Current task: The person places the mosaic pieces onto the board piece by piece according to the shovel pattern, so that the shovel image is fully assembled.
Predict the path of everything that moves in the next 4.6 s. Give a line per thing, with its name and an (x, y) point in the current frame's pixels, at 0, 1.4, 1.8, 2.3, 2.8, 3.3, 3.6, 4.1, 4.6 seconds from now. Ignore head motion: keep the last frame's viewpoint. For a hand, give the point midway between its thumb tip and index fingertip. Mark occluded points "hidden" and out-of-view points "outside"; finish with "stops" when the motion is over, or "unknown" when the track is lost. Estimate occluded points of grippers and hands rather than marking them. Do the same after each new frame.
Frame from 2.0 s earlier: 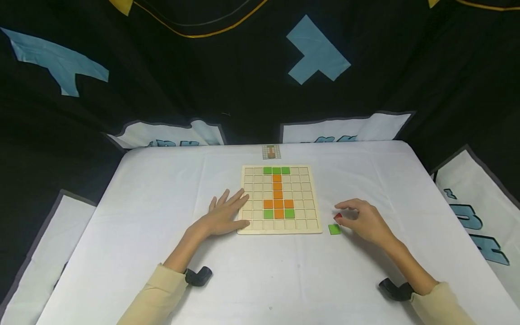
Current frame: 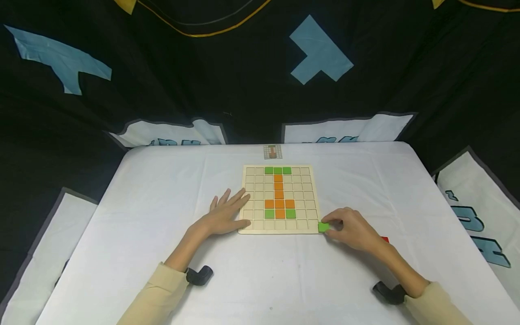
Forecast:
green square mosaic tile: (323, 227) (280, 224) stops
right hand: (317, 227) (274, 224) (275, 225) (282, 222) (318, 213) (333, 218) (333, 219) (332, 221) (329, 221)

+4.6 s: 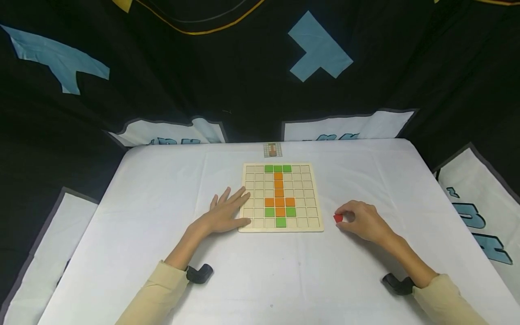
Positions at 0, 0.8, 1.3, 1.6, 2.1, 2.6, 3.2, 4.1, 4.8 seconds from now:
red quarter-circle mosaic tile: (338, 218) (300, 220) (294, 221) stops
red quarter-circle mosaic tile: (384, 239) (384, 239) (384, 239) (384, 239) (384, 239) (384, 239) (384, 238) (384, 237) (346, 219)
right hand: (329, 219) (292, 222) (284, 223) (283, 223) (282, 222) (294, 220) (349, 222) (375, 239) (338, 222)

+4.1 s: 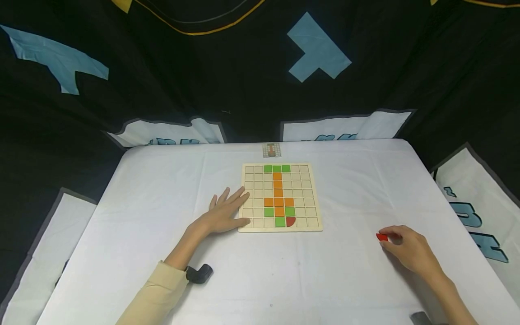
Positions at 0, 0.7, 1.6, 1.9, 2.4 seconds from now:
red quarter-circle mosaic tile: (382, 237) (345, 219) (288, 215) (278, 218) hidden
right hand: (373, 238) (336, 221) (279, 218) (268, 220) unknown

